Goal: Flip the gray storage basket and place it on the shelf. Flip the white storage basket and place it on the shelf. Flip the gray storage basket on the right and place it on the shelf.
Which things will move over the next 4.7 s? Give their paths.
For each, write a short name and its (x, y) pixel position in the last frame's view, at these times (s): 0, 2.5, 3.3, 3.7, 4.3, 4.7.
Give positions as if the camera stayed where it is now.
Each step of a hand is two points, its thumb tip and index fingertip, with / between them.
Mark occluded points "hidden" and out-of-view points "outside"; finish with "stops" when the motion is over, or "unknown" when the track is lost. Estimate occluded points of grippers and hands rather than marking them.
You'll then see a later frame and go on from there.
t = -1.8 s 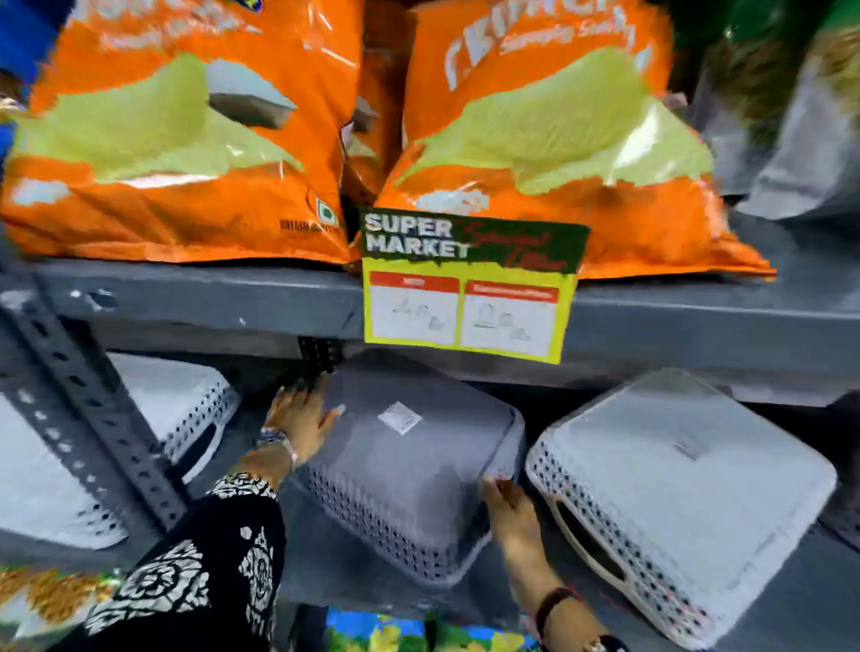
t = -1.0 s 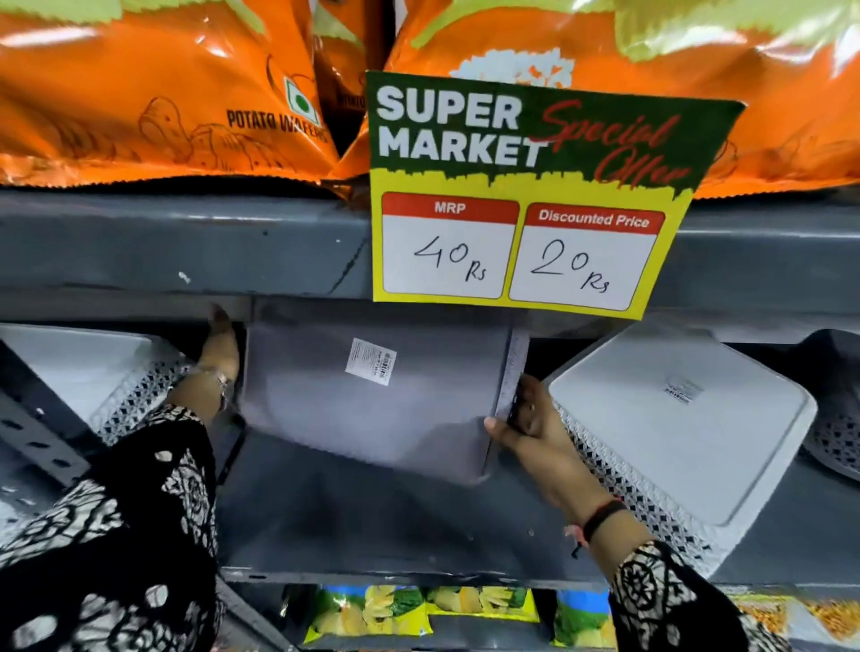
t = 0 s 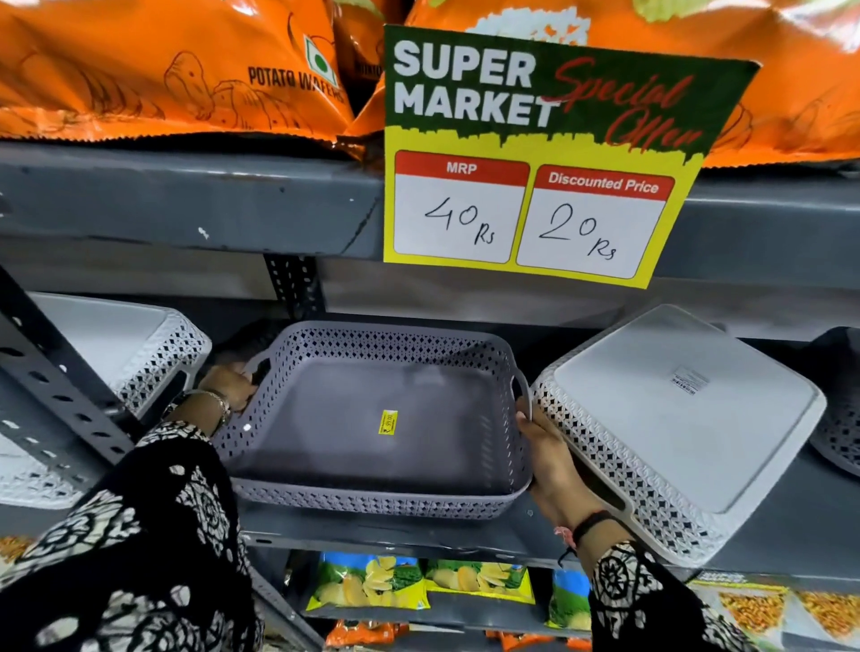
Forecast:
gray perforated storage basket: (376, 421) (330, 410) stops
white perforated storage basket: (676, 428) (616, 409) (595, 428) (581, 428) (569, 436) (495, 421)
left hand: (245, 389)/(243, 380) (562, 357)/(568, 374) (548, 405)/(545, 390) (542, 407)/(517, 375) (578, 389)/(559, 352) (843, 365)/(802, 344)
right hand: (509, 423)/(494, 404) (829, 296)/(772, 307) (824, 413)/(806, 412) (824, 424)/(790, 414) outside outside

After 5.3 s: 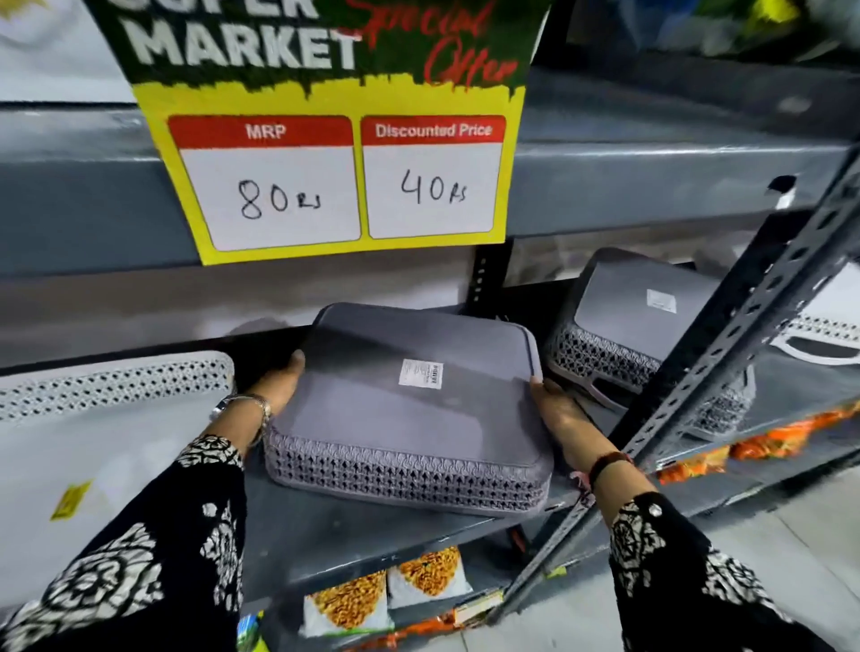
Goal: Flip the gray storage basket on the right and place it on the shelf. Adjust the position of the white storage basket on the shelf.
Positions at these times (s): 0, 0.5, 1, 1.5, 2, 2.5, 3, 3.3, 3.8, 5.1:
white perforated storage basket: (87, 477) (87, 477) (87, 477) (87, 477) (87, 477) (87, 477) (181, 470) (187, 469) (185, 466) (206, 470)
gray perforated storage basket: (410, 406) (415, 351) (417, 416) (416, 418) (439, 413) stops
left hand: (302, 349)/(297, 373) (242, 316)/(298, 335) (261, 420)/(258, 376) (263, 435)/(256, 393) (216, 398)/(206, 354) outside outside outside outside outside
right hand: (529, 375)/(519, 380) (570, 321)/(541, 324) (549, 388)/(538, 390) (544, 397)/(534, 392) (436, 368)/(439, 341) (200, 438)/(274, 401) (221, 441)/(242, 435) (217, 443)/(250, 414) (211, 442)/(222, 385) (218, 461)/(225, 403)

